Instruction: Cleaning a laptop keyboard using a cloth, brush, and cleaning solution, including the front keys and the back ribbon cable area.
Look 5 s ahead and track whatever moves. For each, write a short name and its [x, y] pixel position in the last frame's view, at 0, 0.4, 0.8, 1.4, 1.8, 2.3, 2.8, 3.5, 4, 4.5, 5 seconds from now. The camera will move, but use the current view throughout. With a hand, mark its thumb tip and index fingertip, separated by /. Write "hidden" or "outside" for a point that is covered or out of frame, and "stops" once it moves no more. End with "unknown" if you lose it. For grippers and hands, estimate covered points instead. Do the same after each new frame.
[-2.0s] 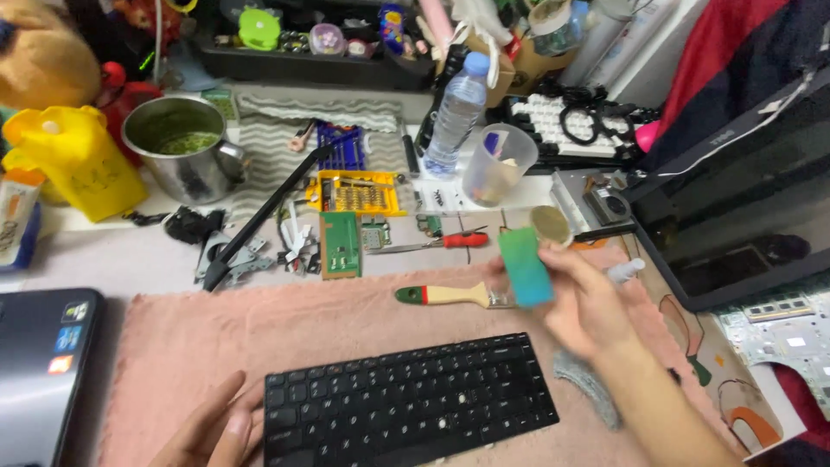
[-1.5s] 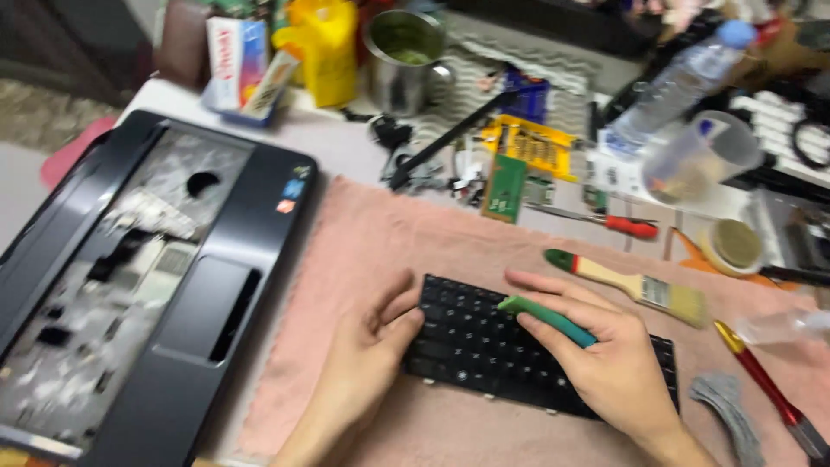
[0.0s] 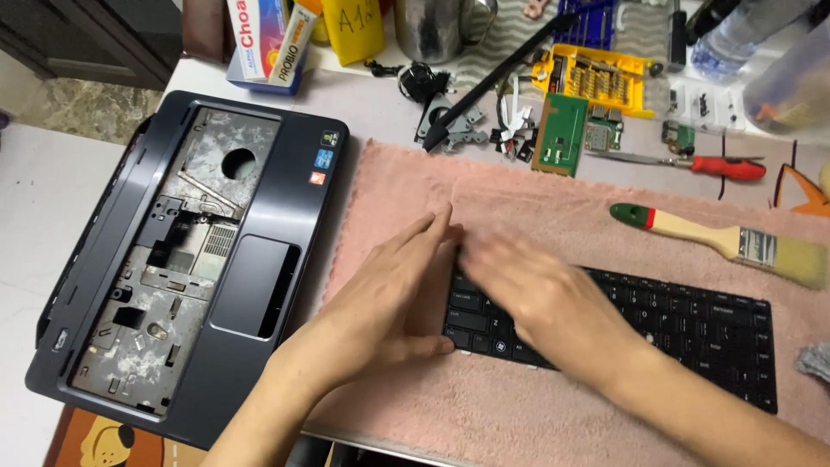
green and blue cleaning cloth: hidden hidden [474, 238] [528, 252] [589, 269] [715, 299] [810, 343] [741, 330] [616, 327] [512, 296] hidden
left hand: [448, 353]/[444, 216] [451, 353]/[437, 211] [497, 364]/[467, 285] [497, 361]/[472, 284] [491, 365]/[469, 288] [478, 364]/[460, 284] [477, 374]/[478, 286] [471, 401]/[459, 268] [475, 405]/[461, 265] [484, 405]/[467, 253] [469, 395]/[460, 254]
right hand: [532, 296]/[462, 258] [529, 275]/[475, 237] [478, 278]/[466, 256] [538, 283]/[515, 257] [606, 303]/[580, 273] [762, 361]/[704, 303] outside/[803, 311] [768, 373]/[739, 313] [648, 365]/[614, 306] [538, 352]/[507, 302] [455, 360]/[407, 321]

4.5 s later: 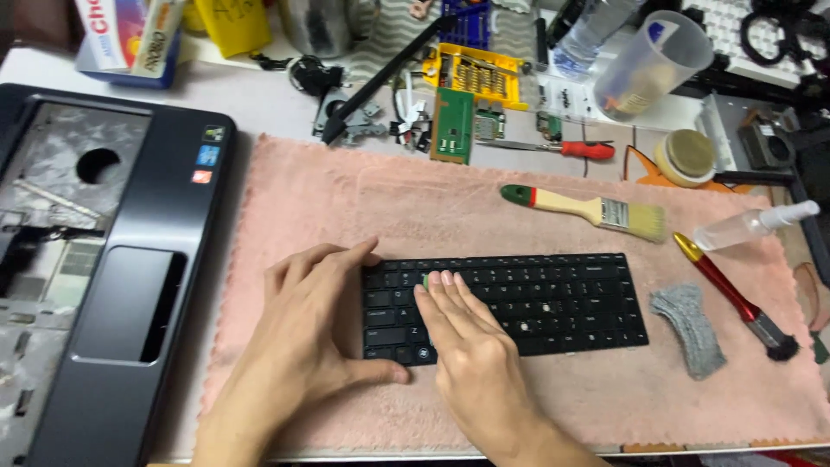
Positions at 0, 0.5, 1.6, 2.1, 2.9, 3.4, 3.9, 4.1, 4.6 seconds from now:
green and blue cleaning cloth: [427, 282] hidden [619, 282] [439, 304] [493, 309] [621, 296] [521, 322] [486, 338] [370, 391]
left hand: [408, 391]/[377, 243] [393, 384]/[370, 243] [388, 382]/[370, 251] [396, 387]/[367, 240] [392, 382]/[369, 241] [387, 378]/[369, 239] [397, 396]/[374, 242] [395, 396]/[372, 244] [369, 356]/[366, 242]
right hand: [456, 331]/[421, 287] [376, 352]/[322, 319] [671, 341]/[620, 285] [504, 331]/[443, 313] [552, 345]/[496, 319] [670, 351]/[624, 304] [550, 359]/[515, 302] [485, 367]/[446, 314] [395, 392]/[325, 370]

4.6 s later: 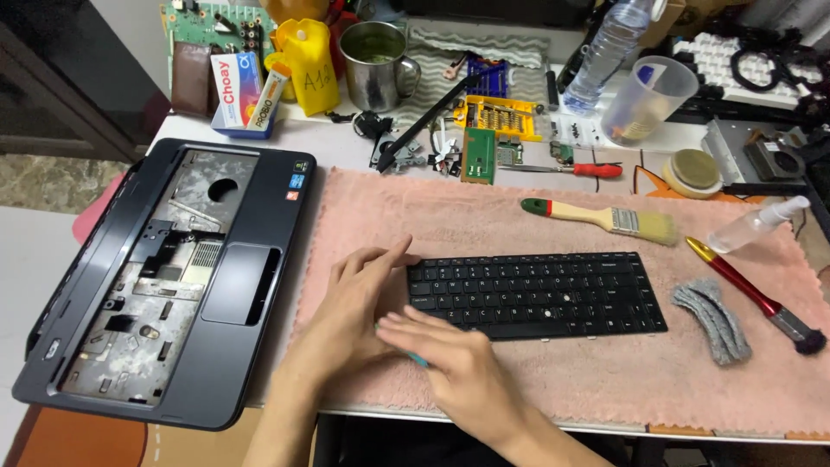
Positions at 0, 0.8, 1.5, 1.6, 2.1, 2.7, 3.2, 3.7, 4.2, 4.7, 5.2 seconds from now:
green and blue cleaning cloth: [412, 353] [597, 313] [540, 317] [523, 317] [425, 318] [686, 309] [436, 328] [489, 331] [670, 313] [479, 335] [532, 318]
left hand: [411, 336]/[409, 238] [427, 355]/[414, 251] [427, 367]/[415, 248] [427, 370]/[414, 249] [426, 362]/[416, 244] [431, 366]/[423, 253] [418, 378]/[422, 258] [426, 304]/[427, 268] [420, 315]/[431, 279] [418, 307]/[432, 287] [415, 315]/[428, 286]
right hand: [433, 360]/[378, 329] [660, 352]/[600, 320] [570, 360]/[534, 312] [528, 354]/[495, 318] [483, 353]/[432, 319] [692, 310]/[679, 281] [490, 355]/[440, 332] [534, 363]/[489, 337] [703, 368]/[670, 316] [508, 377]/[480, 343] [568, 359]/[532, 300]

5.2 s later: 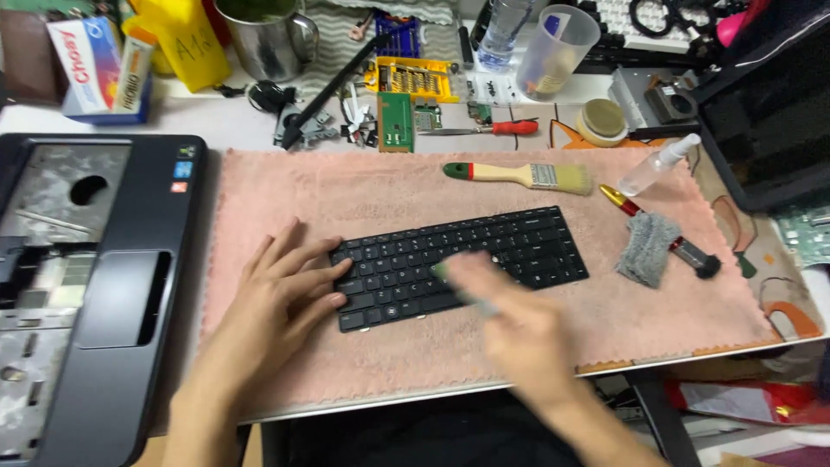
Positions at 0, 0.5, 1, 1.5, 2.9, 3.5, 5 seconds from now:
green and blue cleaning cloth: [460, 287] [541, 285] [348, 340] [578, 257] [515, 260] [340, 303] [518, 267]
left hand: [340, 303]/[352, 269] [357, 348]/[348, 245] [345, 340]/[330, 227] [356, 349]/[324, 225] [359, 351]/[320, 218] [350, 350]/[308, 214] [374, 334]/[346, 228]
right hand: [499, 320]/[457, 268] [564, 313]/[537, 265] [383, 352]/[317, 313] [576, 270]/[566, 238] [534, 284]/[509, 234] [381, 318]/[318, 288] [528, 253]/[501, 249]

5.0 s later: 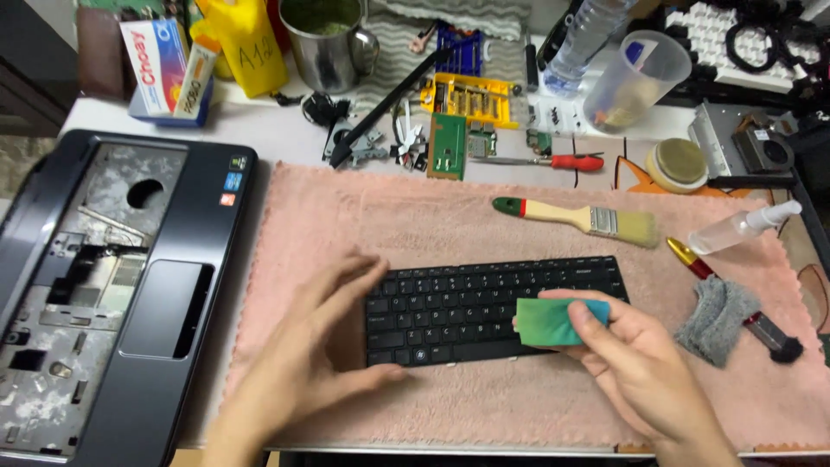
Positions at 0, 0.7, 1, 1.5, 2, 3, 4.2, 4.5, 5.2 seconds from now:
green and blue cleaning cloth: [560, 322] [485, 299] [490, 318] [506, 341] [514, 336] [521, 368] [351, 220] stops
wooden paintbrush with green tip: [577, 218] [577, 218] [577, 218] [577, 218] [577, 218] [577, 218] [519, 250] [427, 351] [502, 283]
left hand: [401, 381]/[384, 267] [485, 285]/[490, 322] [477, 288]/[495, 371] [510, 364]/[506, 330] [507, 368]/[502, 335] [504, 404]/[515, 392] [350, 323]/[351, 228] [378, 382]/[327, 242] [400, 382]/[378, 248]
right hand: [575, 311]/[544, 299] [507, 319]/[495, 291] [498, 362]/[500, 260] [520, 323]/[508, 324] [526, 364]/[522, 310] [540, 364]/[548, 375] [472, 269]/[466, 247] [409, 375]/[390, 358] [476, 296]/[457, 279]

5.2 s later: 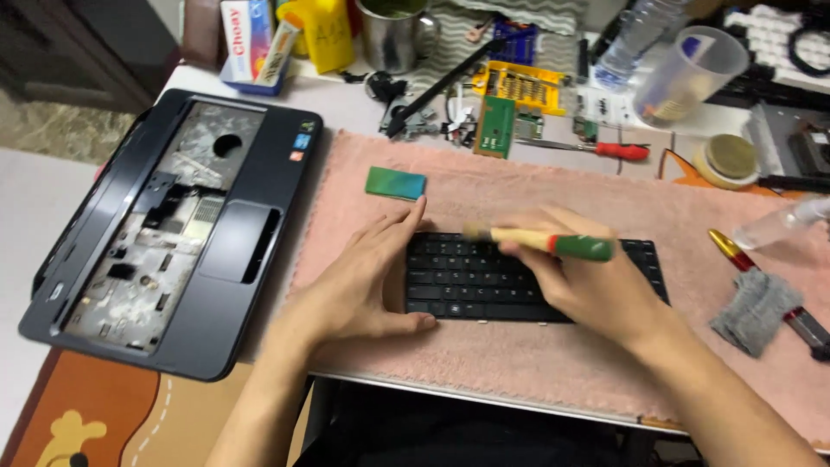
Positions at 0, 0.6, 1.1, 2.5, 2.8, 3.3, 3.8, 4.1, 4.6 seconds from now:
black laptop keyboard: [536, 278] [536, 278] [536, 278] [536, 278] [548, 294] [546, 282] [540, 286] stops
wooden paintbrush with green tip: [534, 239] [563, 293] [639, 343] outside [823, 251] [692, 233] [682, 247] stops
small clear spray bottle: [781, 224] [781, 224] [781, 224] [781, 224] [781, 224] [781, 224] [781, 224] outside [696, 336]
left hand: [429, 328]/[421, 202] [473, 328]/[482, 201] [500, 323]/[518, 205] [485, 326]/[529, 217] [548, 297]/[562, 269] [541, 301]/[544, 300] [525, 314]/[505, 268] [511, 255]/[505, 256] [502, 180]/[488, 189]
right hand: [509, 250]/[492, 233] [553, 310]/[540, 312] [621, 351]/[597, 366] outside/[789, 291] [789, 239]/[772, 212] [666, 247]/[693, 198] [775, 229]/outside outside [701, 332]/[680, 304]

